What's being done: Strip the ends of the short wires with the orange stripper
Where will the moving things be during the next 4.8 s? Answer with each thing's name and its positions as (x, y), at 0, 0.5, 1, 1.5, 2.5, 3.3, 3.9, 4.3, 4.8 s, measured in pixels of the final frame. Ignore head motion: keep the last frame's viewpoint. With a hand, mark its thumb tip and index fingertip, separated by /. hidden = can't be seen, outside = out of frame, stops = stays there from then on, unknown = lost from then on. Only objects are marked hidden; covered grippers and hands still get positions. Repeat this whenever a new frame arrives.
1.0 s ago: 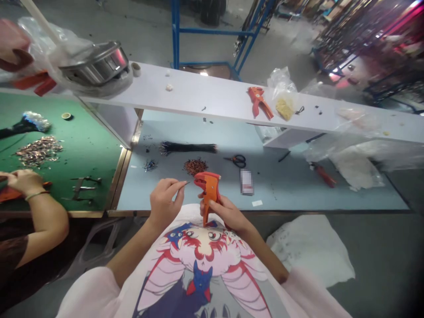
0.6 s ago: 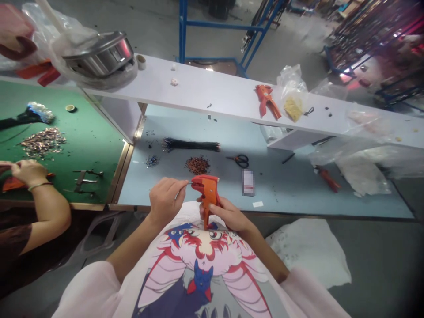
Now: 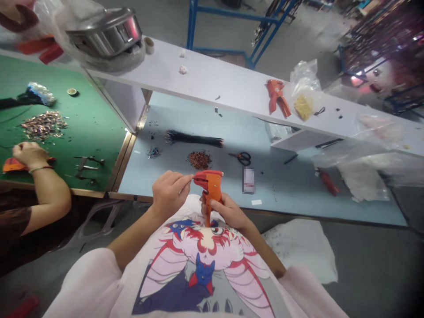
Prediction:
short black wire: (188, 180) (185, 185) (185, 183) (184, 180) (183, 184) (184, 175) (184, 179) (182, 177) (178, 179)
left hand: (188, 182)/(193, 179) (188, 184)/(191, 182) (186, 184)/(190, 183) (183, 183)/(186, 182) (184, 184)/(187, 184) (185, 176)/(188, 175) (184, 180)/(187, 179) (181, 179)/(184, 177) (182, 178)/(181, 179)
right hand: (209, 201)/(202, 201) (203, 206)/(205, 215) (203, 202)/(211, 215) (209, 199)/(206, 196) (201, 209)/(198, 208) (200, 196)/(203, 203) (201, 196)/(205, 204) (206, 196)/(204, 193) (215, 192)/(213, 186)

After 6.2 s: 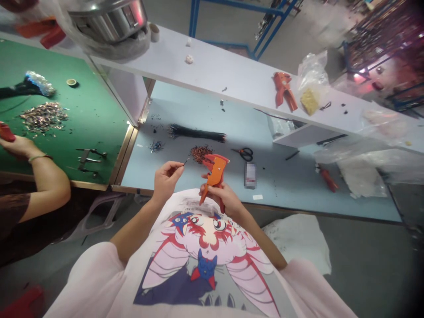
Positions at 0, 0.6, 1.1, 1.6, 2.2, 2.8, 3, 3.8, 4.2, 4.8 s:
orange wire stripper: (215, 175) (212, 183) (212, 180) (212, 181) (212, 180) (210, 180) (212, 178) (203, 185) stops
short black wire: (184, 163) (187, 173) (186, 171) (187, 171) (188, 170) (186, 170) (183, 169) (185, 166) (190, 166) (182, 171)
left hand: (184, 168)/(183, 167) (187, 174)/(190, 173) (187, 172)/(191, 171) (189, 172)/(192, 170) (189, 171)/(191, 171) (186, 171)/(189, 171) (184, 170)/(187, 170) (185, 167)/(187, 168) (190, 166)/(191, 167) (182, 172)/(183, 174)
right hand: (209, 189)/(204, 177) (205, 198)/(199, 192) (204, 195)/(201, 198) (203, 194)/(203, 202) (206, 192)/(204, 197) (206, 194)/(201, 192) (208, 191)/(202, 188) (208, 189)/(206, 183) (207, 172)/(206, 161) (213, 168)/(210, 168)

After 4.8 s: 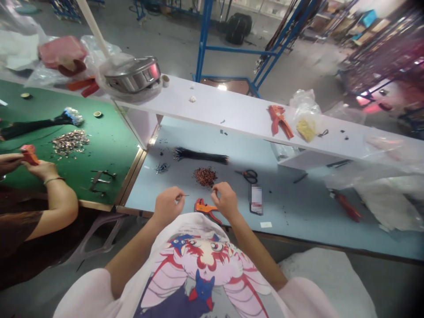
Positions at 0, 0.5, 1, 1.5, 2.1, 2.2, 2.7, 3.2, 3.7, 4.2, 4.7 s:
orange wire stripper: (207, 209) (207, 209) (207, 210) (209, 196) (210, 203) stops
short black wire: (183, 195) (183, 192) (185, 187) (186, 183) (187, 192) (186, 191) (187, 192) (186, 190) (188, 195) stops
left hand: (183, 197)/(184, 199) (183, 194)/(183, 194) (185, 190)/(187, 189) (186, 187)/(185, 186) (187, 193)/(189, 193) (187, 193)/(188, 194) (187, 194)/(189, 194) (184, 193)/(185, 192) (188, 197)/(190, 195) stops
right hand: (214, 193)/(211, 192) (210, 207)/(212, 197) (213, 218)/(213, 210) (209, 206)/(201, 199) (213, 211)/(200, 212) (212, 211)/(199, 213) (212, 211)/(200, 213) (212, 209)/(200, 214) (212, 216)/(199, 221) (209, 215)/(199, 221) (208, 213)/(200, 221)

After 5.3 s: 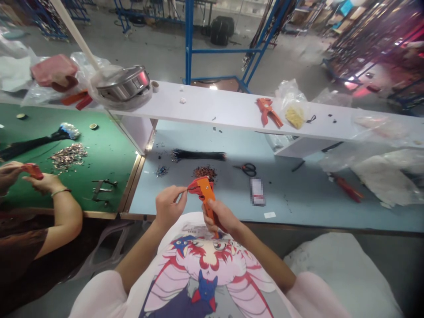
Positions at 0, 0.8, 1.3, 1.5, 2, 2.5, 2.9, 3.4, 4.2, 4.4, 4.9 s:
orange wire stripper: (208, 196) (204, 201) (202, 201) (202, 201) (204, 203) (207, 199) (213, 183) (213, 186) (214, 182) stops
short black wire: (185, 191) (185, 192) (190, 196) (181, 197) (181, 192) (188, 184) (194, 187) (203, 190) (206, 190) stops
left hand: (186, 192)/(187, 192) (186, 194)/(186, 196) (190, 198)/(191, 200) (181, 199)/(182, 201) (184, 194)/(182, 193) (189, 187)/(187, 188) (194, 188)/(194, 188) (205, 194)/(205, 194) (206, 192)/(208, 193) stops
right hand: (208, 199)/(206, 215) (208, 208)/(207, 200) (198, 197)/(195, 196) (205, 192)/(202, 194) (207, 207)/(208, 198) (210, 204)/(206, 204) (215, 190)/(205, 191) (217, 197)/(209, 202) (217, 192)/(212, 203) stops

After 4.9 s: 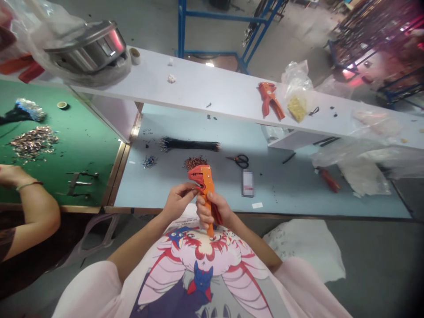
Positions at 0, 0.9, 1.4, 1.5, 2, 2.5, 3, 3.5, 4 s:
orange wire stripper: (208, 187) (211, 182) (198, 175) (204, 174) (209, 191) (204, 190) (210, 189) (218, 190) (214, 192)
short black wire: (197, 188) (175, 190) (177, 194) (179, 189) (184, 183) (188, 189) (194, 195) (194, 196) hidden
left hand: (198, 192)/(198, 191) (177, 188)/(176, 188) (182, 193)/(177, 198) (183, 191)/(177, 195) (186, 184)/(183, 187) (190, 191)/(185, 194) (195, 195)/(191, 200) (192, 199)/(189, 201) (194, 199)/(195, 199)
right hand: (208, 192)/(203, 203) (204, 182)/(204, 182) (196, 183)/(196, 181) (199, 180)/(199, 178) (207, 200)/(203, 191) (193, 193)/(196, 187) (197, 192)/(200, 185) (202, 191)/(204, 184) (199, 194)/(201, 187)

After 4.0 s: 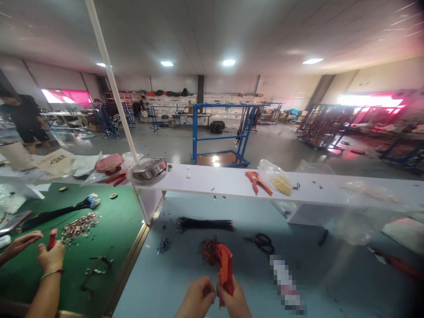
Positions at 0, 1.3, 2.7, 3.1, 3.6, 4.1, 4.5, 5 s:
orange wire stripper: (226, 268) (230, 290) (228, 294) (227, 293) (224, 286) (226, 277) (224, 274) (224, 283)
short black wire: hidden (203, 271) (202, 276) (201, 276) (198, 270) (194, 268) (194, 264) (198, 268)
left hand: (211, 297)/(212, 298) (203, 272)/(204, 273) (203, 277)/(205, 276) (202, 278)/(205, 277) (198, 273)/(201, 275) (194, 270)/(195, 273) (193, 269)/(194, 269) (198, 272)/(199, 273)
right hand: (214, 282)/(217, 276) (229, 304)/(220, 303) (227, 310)/(221, 316) (226, 308)/outside (217, 301)/outside (221, 285)/(221, 298) (219, 294)/(217, 290) (221, 310)/(215, 309)

